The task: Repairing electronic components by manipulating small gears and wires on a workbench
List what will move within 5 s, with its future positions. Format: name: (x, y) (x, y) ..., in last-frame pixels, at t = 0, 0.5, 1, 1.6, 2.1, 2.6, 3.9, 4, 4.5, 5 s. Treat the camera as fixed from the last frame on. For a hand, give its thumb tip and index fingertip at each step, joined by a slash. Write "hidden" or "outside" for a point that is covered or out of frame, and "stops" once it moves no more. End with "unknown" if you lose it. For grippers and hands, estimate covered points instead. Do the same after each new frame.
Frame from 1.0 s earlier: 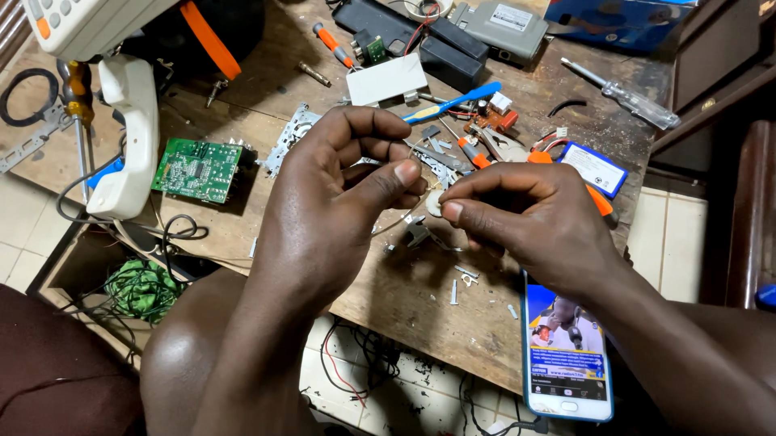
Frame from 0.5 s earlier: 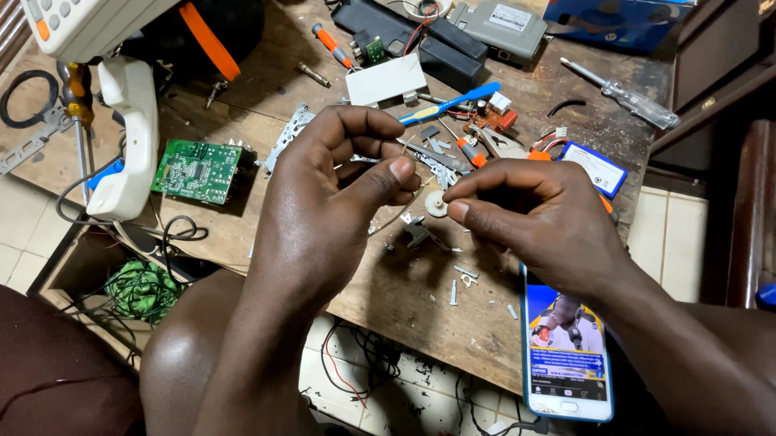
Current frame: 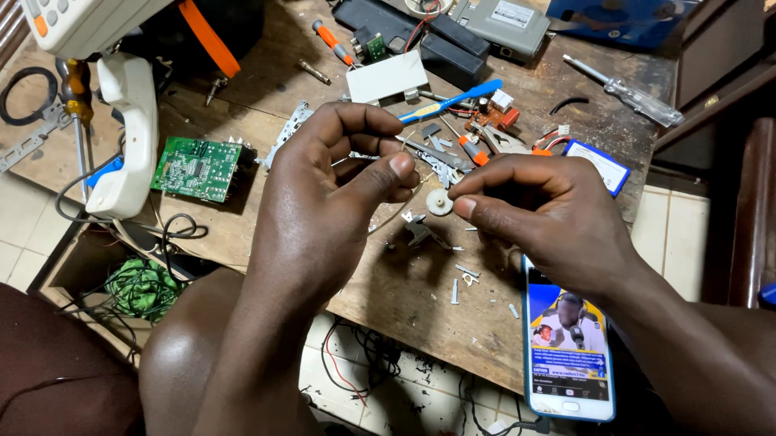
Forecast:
thin beige wire: (398, 212) (400, 210) (404, 207) (404, 200) (405, 196) (406, 197) (407, 199) (407, 199) (407, 199) (409, 152)
left hand: (406, 160)/(396, 133) (412, 167)/(409, 140) (415, 160)/(414, 143) (406, 157)/(406, 137) (397, 151)/(398, 136) (398, 152)/(400, 136) (401, 153)/(401, 140) (401, 153)/(402, 138) (401, 154)/(404, 139) (400, 163)/(422, 148)
right hand: (458, 206)/(458, 200) (471, 198)/(466, 194) (468, 199)/(465, 195) (470, 189)/(468, 188) (466, 197)/(465, 195) (462, 201)/(461, 198) (463, 197)/(462, 194) (462, 199)/(460, 197) (462, 197)/(460, 194) (494, 161)/(492, 160)

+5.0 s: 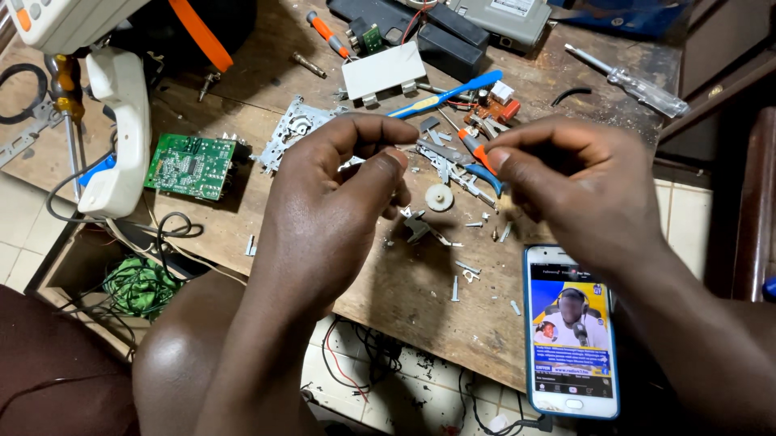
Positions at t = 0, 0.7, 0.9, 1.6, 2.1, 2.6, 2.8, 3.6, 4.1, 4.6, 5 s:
thin beige wire: (405, 147) (211, 267) (280, 279) (418, 140) (460, 167) (468, 162) (463, 158) (468, 157) (466, 157) (460, 168) (465, 160)
left hand: (395, 158)/(418, 143) (365, 121)/(371, 126) (295, 96)/(297, 116) (418, 155)/(430, 133) (446, 173)/(465, 171) (452, 175)/(477, 150) (448, 164)/(465, 151) (450, 164)/(471, 155) (449, 164)/(470, 158) (445, 171)/(456, 181) (448, 164)/(463, 162)
right hand: (492, 155)/(491, 153) (578, 87)/(576, 87) (581, 85)/(580, 87) (497, 151)/(497, 136) (474, 172)/(479, 153) (487, 159)/(485, 184) (498, 148)/(479, 173) (489, 168)/(485, 175) (493, 163)/(473, 179) (475, 183)/(479, 181) (493, 167)/(472, 183)

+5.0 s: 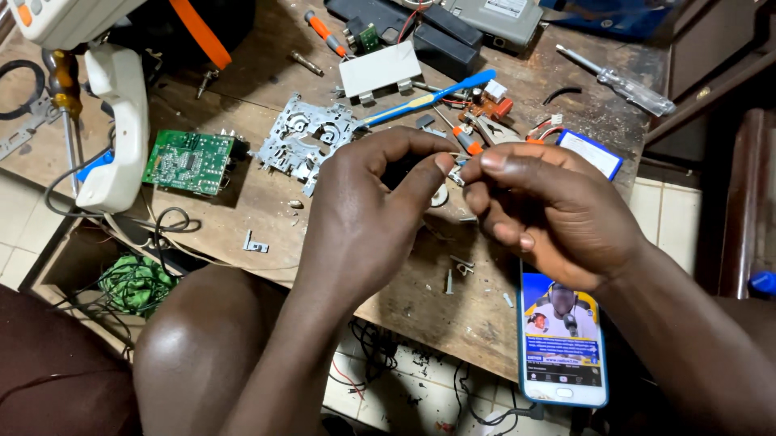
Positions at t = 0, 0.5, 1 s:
thin beige wire: (461, 155) (460, 161) (463, 171)
left hand: (445, 157)/(459, 156) (446, 161)/(461, 164) (445, 163)/(456, 174)
right hand: (488, 162)/(468, 178) (487, 166)/(475, 176) (468, 181)/(473, 179)

